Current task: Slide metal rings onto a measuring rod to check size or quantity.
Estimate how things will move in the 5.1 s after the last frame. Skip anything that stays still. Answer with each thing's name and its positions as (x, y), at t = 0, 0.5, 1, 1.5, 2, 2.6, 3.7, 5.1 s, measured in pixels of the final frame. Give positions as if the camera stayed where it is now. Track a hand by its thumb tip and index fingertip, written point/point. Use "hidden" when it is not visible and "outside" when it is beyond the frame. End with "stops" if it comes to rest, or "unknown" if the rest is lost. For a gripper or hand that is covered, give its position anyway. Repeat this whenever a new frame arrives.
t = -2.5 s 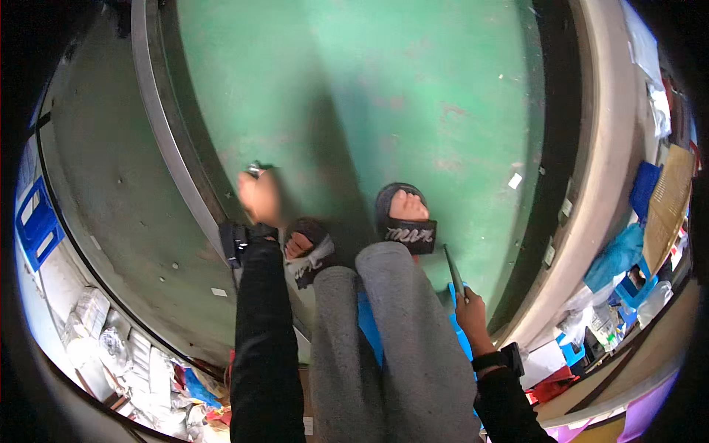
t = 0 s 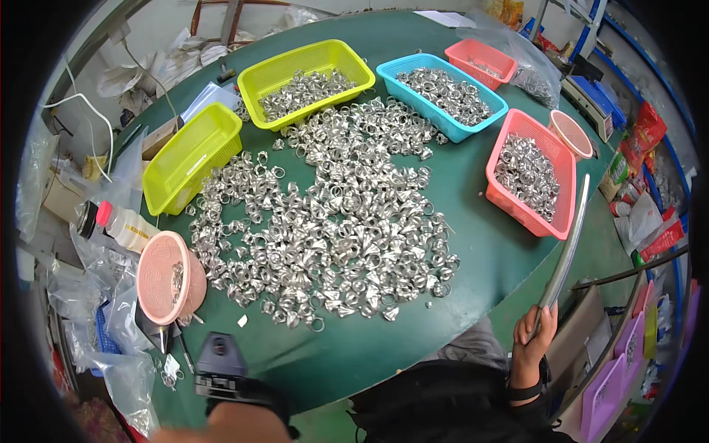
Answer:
tapered metal measuring rod: (563, 260) (482, 272) (434, 279) (427, 317) (412, 250) (385, 182) (409, 295) (377, 295)
silver metal ring: hidden hidden (381, 307) (355, 287) (340, 278) (329, 281) (331, 280) hidden
right hand: (548, 306)/(544, 288) (504, 325)/(490, 310) (469, 329)/(461, 311) (472, 346)/(469, 327) (479, 282)/(476, 257) (429, 223)/(416, 215) (468, 318)/(457, 292) (427, 326)/(425, 295)

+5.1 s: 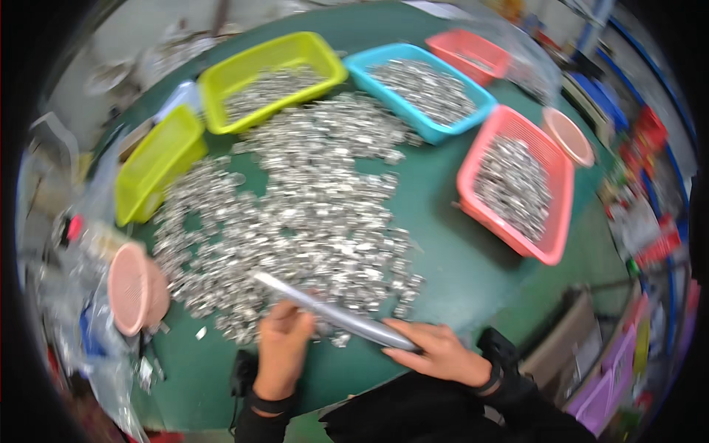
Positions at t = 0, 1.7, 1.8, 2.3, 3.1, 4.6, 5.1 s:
tapered metal measuring rod: (338, 317) (380, 322) (385, 321) (377, 319) (374, 318) (520, 291) (500, 289)
left hand: (313, 316)/(312, 297) (346, 341)/(341, 309) (348, 340)/(343, 310) (349, 335)/(346, 316) (346, 336)/(346, 312) (458, 27)/outside unknown
right hand: (391, 352)/(390, 321) (417, 363)/(420, 337) (419, 361)/(421, 336) (415, 362)/(417, 339) (414, 364)/(415, 344) (513, 345)/(507, 339) (505, 346)/(500, 348)

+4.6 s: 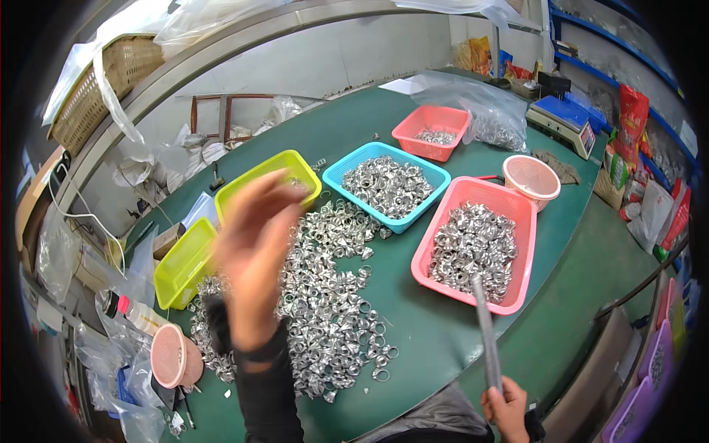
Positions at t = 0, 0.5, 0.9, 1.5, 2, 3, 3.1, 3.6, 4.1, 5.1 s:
tapered metal measuring rod: (487, 338) (465, 341) (464, 327) (435, 377) (386, 396) (376, 428) (394, 429) (480, 352) (443, 372) (429, 398)
silver metal ring: (380, 374) (380, 374) (380, 374) (359, 370) (334, 389) (263, 331) (328, 345) (385, 348) (375, 381) (357, 375)
right hand: (488, 387)/(484, 383) (479, 389)/(478, 392) (471, 385)/(470, 371) (467, 411)/(465, 398) (430, 418)/(426, 397) outside/(418, 429) outside/(433, 429) (491, 395)/(488, 399) (466, 409)/(466, 406) (464, 418)/(467, 400)

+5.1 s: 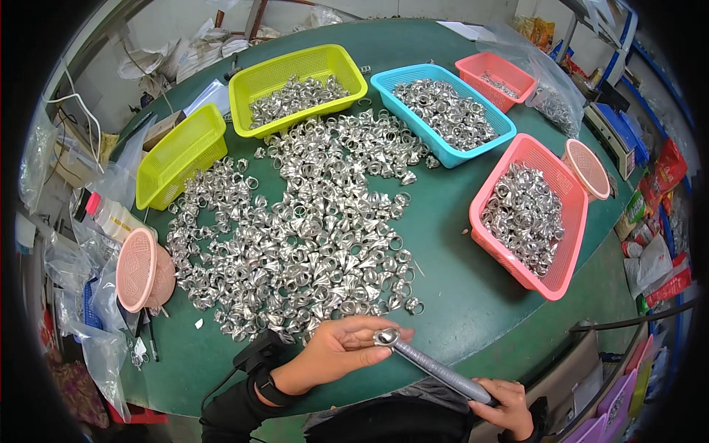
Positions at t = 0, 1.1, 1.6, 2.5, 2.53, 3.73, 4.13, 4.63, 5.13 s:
tapered metal measuring rod: (439, 371) (399, 372) (466, 348) (440, 367) (437, 366) (452, 362) (465, 350) (440, 367) (415, 341)
silver metal ring: (385, 337) (307, 242) hidden hidden hidden hidden hidden hidden hidden
silver metal ring: (414, 306) (414, 306) (414, 306) (397, 336) (401, 342) (444, 134) hidden hidden hidden
silver metal ring: hidden hidden hidden hidden hidden hidden (407, 274) (398, 328) (412, 343)
left hand: (384, 353)/(400, 325) (317, 255)/(327, 249) (447, 220)/(442, 205) (388, 347)/(400, 328) (396, 357)/(408, 339) (436, 175)/(427, 151) (404, 308)/(406, 292) (395, 340)/(403, 315) (411, 360)/(416, 328)
right hand: (470, 403)/(478, 384) (434, 413)/(436, 390) (473, 397)/(478, 378) (475, 399)/(481, 376) (470, 400)/(475, 378) (467, 407)/(471, 388) (477, 397)/(481, 380) (471, 403)/(478, 379) (439, 392)/(444, 368)

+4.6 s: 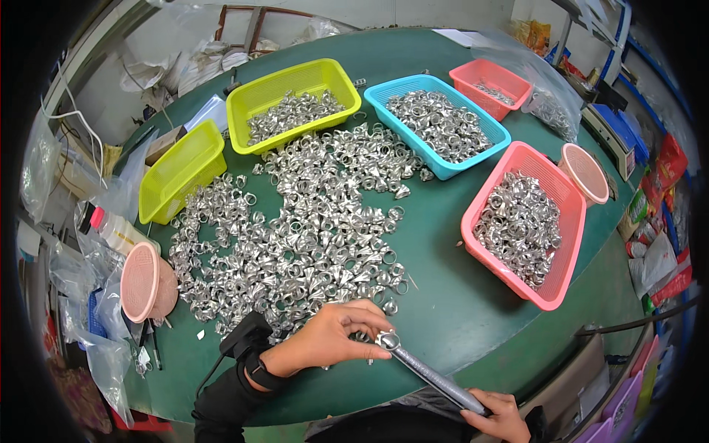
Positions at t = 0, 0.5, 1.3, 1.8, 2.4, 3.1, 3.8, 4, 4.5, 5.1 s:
tapered metal measuring rod: (434, 378) (409, 352) (431, 380) (413, 438) (485, 372) (435, 375) (410, 368) (405, 365) (401, 377) (471, 364)
silver metal ring: (388, 340) (403, 355) (437, 377) hidden hidden hidden hidden hidden hidden hidden
silver metal ring: (390, 307) (390, 307) (390, 307) (390, 307) (390, 307) (384, 332) (400, 365) (396, 363) (395, 377) hidden
silver metal ring: hidden hidden hidden hidden hidden (399, 286) (399, 286) (399, 286) (399, 286) (399, 306)
left hand: (385, 352)/(393, 328) (401, 371)/(407, 340) (420, 382)/(417, 348) (393, 421)/(397, 413) (513, 233)/(525, 179) (380, 340)/(382, 324) (399, 377)/(404, 342) (396, 380)/(404, 347) (401, 392)/(401, 367) (436, 265)/(444, 239)
right hand: (466, 413)/(473, 389) (433, 402)/(438, 379) (459, 423)/(466, 399) outside/(477, 423) (502, 418)/(497, 408) (466, 417)/(471, 400) (439, 410)/(443, 389) (432, 412)/(436, 390) (434, 427)/(442, 402) (478, 411)/(482, 396)

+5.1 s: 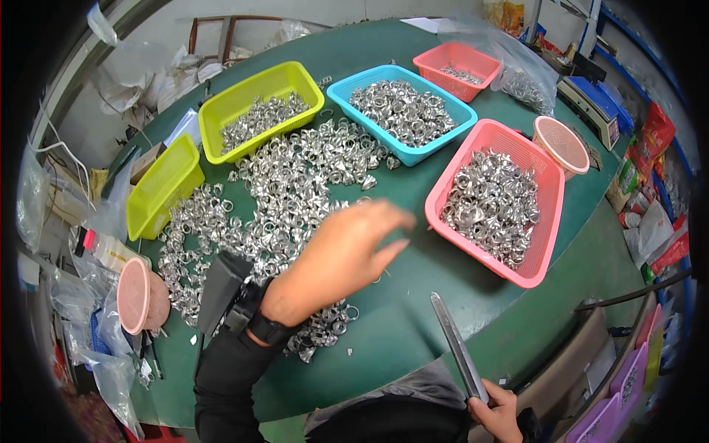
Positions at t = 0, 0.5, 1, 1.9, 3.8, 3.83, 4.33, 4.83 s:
tapered metal measuring rod: (459, 350) (425, 358) (413, 368) (391, 369) (407, 366) (407, 366) (391, 352) (387, 342)
silver metal ring: (369, 295) (370, 312) (358, 341) (385, 372) hidden hidden hidden hidden
silver metal ring: hidden hidden hidden hidden (348, 325) (354, 326) (383, 353) (377, 345)
left hand: (399, 252)/(405, 224) (365, 327)/(367, 301) (361, 356)/(373, 334) (387, 379)/(383, 363) (339, 324)/(353, 313) (343, 329)/(356, 317) (375, 371)/(387, 344) (385, 361)/(385, 338)
right hand: (471, 398)/(474, 381) (457, 399)/(461, 382) (444, 403)/(449, 384) (423, 414)/(427, 389) (444, 404)/(449, 380) (443, 403)/(448, 379) (425, 397)/(428, 375) (416, 399)/(417, 377)

